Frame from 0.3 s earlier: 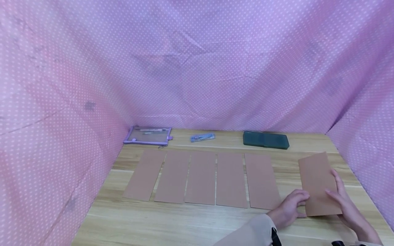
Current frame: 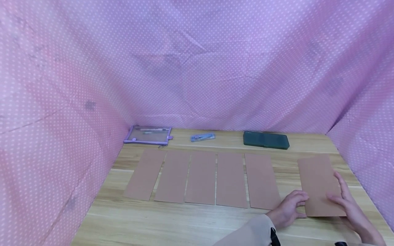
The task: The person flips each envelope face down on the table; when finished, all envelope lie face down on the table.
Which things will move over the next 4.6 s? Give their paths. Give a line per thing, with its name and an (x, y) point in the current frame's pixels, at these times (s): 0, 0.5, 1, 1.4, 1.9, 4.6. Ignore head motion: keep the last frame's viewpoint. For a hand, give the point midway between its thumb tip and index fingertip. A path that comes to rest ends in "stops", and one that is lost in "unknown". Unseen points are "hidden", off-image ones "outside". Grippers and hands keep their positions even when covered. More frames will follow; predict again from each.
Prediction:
brown paper envelope: (321, 186) (323, 187) (320, 184) (318, 184) (307, 178) (294, 184)
left hand: (311, 201) (307, 204) (307, 205) (304, 203) (296, 196) (287, 195)
right hand: (335, 185) (339, 190) (337, 188) (335, 188) (332, 193) (319, 200)

